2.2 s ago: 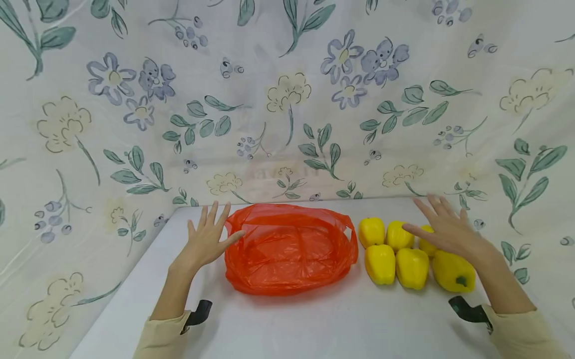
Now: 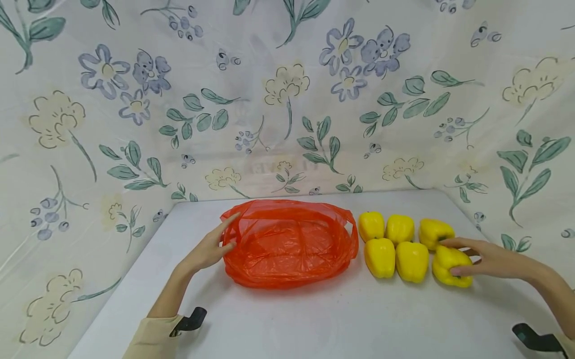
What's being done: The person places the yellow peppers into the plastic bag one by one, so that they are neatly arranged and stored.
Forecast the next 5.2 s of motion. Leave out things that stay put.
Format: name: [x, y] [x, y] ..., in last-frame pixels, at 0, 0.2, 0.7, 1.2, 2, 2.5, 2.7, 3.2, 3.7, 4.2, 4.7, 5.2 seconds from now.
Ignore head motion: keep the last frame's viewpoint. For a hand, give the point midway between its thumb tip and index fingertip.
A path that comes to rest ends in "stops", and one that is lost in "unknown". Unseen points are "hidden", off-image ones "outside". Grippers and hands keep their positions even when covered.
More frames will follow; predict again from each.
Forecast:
yellow bell pepper: [452, 267] [451, 267] [450, 268] [452, 259] [408, 216] [369, 207] [351, 207] [322, 207] [295, 212] [276, 219] [265, 227] [265, 228]
right hand: [440, 257] [438, 257] [438, 257] [439, 247] [397, 211] [356, 202] [340, 202] [309, 203] [282, 208] [264, 214] [253, 222] [252, 222]

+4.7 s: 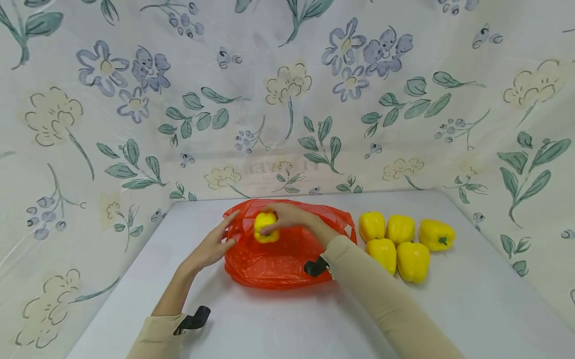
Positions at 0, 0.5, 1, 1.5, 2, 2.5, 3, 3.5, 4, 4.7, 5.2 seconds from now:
right hand: [254, 222] [253, 222] [255, 225] [258, 225] [269, 215] [294, 206] [337, 210] [380, 223] [404, 240] [407, 260] [405, 261]

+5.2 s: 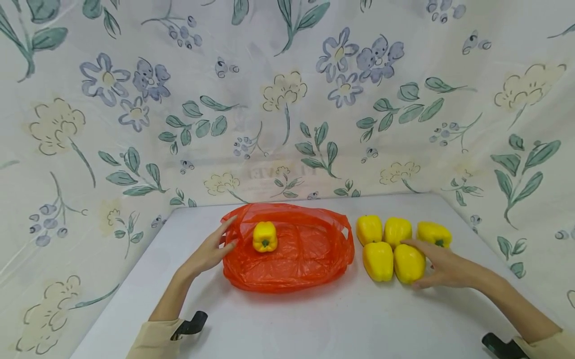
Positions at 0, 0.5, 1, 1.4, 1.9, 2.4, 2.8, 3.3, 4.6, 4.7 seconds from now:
yellow bell pepper: [409, 264] [413, 263] [415, 248] [409, 232] [383, 218] [352, 211] [330, 210] [308, 217] [284, 230] [284, 230]
right hand: [401, 263] [405, 262] [408, 248] [400, 233] [375, 219] [343, 212] [321, 211] [298, 218] [276, 230] [276, 230]

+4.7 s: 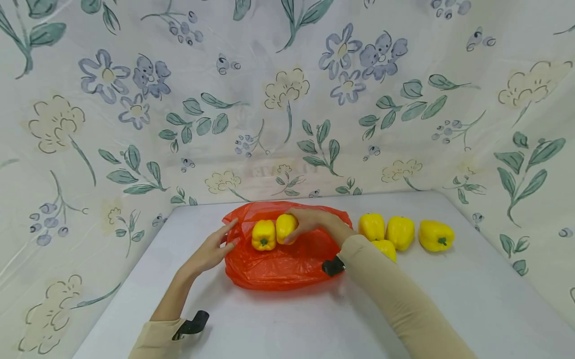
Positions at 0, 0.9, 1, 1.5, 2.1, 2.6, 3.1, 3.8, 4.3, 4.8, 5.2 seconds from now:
yellow bell pepper: [385, 249] [385, 249] [385, 249] [385, 249] [385, 249] [385, 249] [388, 258] [390, 259] [389, 260] [387, 264] [388, 242]
right hand: [278, 229] [279, 227] [280, 226] [297, 225] [343, 228] [373, 250] [374, 258] [375, 260] [375, 260] [374, 259] [370, 239]

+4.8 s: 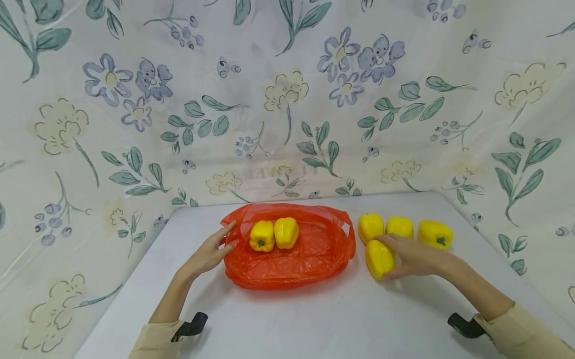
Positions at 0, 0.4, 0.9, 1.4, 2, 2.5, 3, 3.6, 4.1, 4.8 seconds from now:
yellow bell pepper: [380, 258] [377, 236] [360, 209] [335, 208] [313, 214] [310, 222] [308, 226] [308, 228] stops
right hand: [373, 258] [369, 239] [351, 211] [328, 210] [305, 218] [301, 224] [300, 226] [300, 225] [301, 226] [304, 223]

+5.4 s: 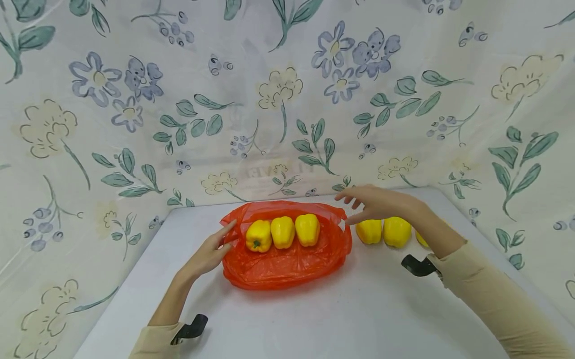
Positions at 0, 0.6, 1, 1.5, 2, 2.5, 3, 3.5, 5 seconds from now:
yellow bell pepper: [423, 239] [423, 239] [423, 239] [423, 239] [432, 231] [433, 232] [433, 232] [437, 220] [350, 207]
right hand: [335, 213] [407, 216] [427, 218] [422, 225] [420, 228] [421, 229] [418, 227] [419, 215] [334, 205]

